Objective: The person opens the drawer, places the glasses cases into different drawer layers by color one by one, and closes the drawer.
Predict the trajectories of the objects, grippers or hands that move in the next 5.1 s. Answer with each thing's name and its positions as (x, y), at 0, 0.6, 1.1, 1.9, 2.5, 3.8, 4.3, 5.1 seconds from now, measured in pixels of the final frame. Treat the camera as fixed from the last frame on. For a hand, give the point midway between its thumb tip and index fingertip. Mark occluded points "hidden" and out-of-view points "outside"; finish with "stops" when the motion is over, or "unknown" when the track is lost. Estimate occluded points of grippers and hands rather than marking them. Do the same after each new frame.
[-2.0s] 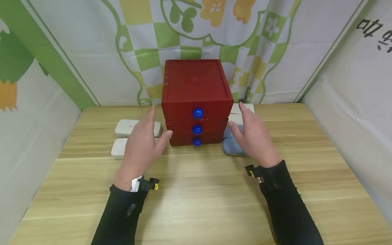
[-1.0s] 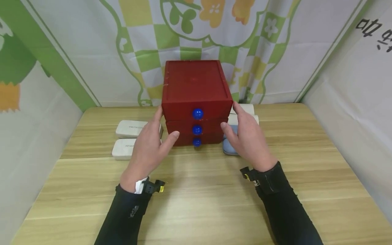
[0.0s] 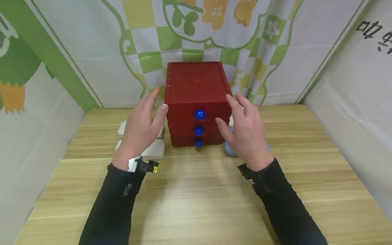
red drawer with blue knob: (199, 112) (199, 112) (195, 112) (196, 114) (200, 120) (202, 129) (203, 132) (203, 135)
left hand: (159, 97) (165, 88) stops
right hand: (217, 109) (193, 118) (188, 119) (190, 122) (191, 131) (192, 147) (192, 153) (192, 161)

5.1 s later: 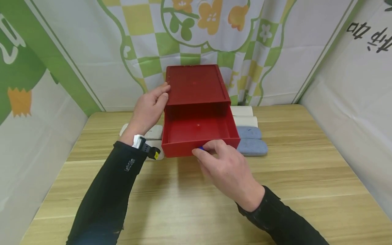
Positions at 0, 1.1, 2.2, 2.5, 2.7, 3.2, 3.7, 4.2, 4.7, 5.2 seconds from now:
right hand: (190, 158) (191, 164) (192, 168) (192, 170) (192, 171) (192, 171) (191, 173) (200, 164) (229, 139) (248, 120)

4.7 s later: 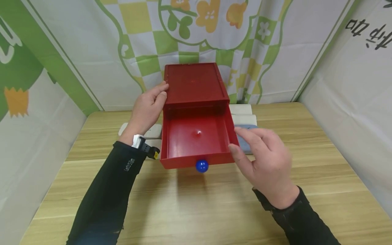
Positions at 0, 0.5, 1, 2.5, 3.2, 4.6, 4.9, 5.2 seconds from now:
right hand: (227, 138) (246, 119) (239, 127) (230, 142) (231, 144) (234, 148) stops

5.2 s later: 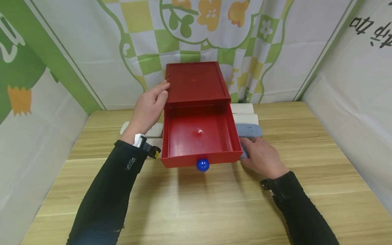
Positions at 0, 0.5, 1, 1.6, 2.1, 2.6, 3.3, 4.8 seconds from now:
blue glasses case: (246, 149) (252, 140) (253, 122) (254, 97) (237, 89) (214, 96) (199, 111) (194, 118)
right hand: (234, 148) (238, 140) (248, 123) (250, 101) (234, 93) (211, 101) (194, 114) (186, 122)

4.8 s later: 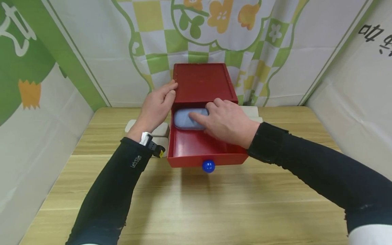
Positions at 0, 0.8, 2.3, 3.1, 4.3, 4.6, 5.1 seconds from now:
blue glasses case: (201, 119) (202, 114) stops
right hand: (193, 122) (199, 121) (200, 120) (199, 109) (242, 97) (239, 106) (236, 113)

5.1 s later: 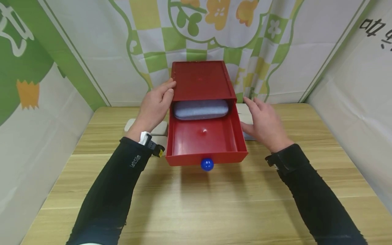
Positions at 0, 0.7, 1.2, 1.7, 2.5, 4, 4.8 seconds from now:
right hand: (235, 111) (232, 126) (231, 131) (233, 131) (233, 132) (233, 136) (233, 137)

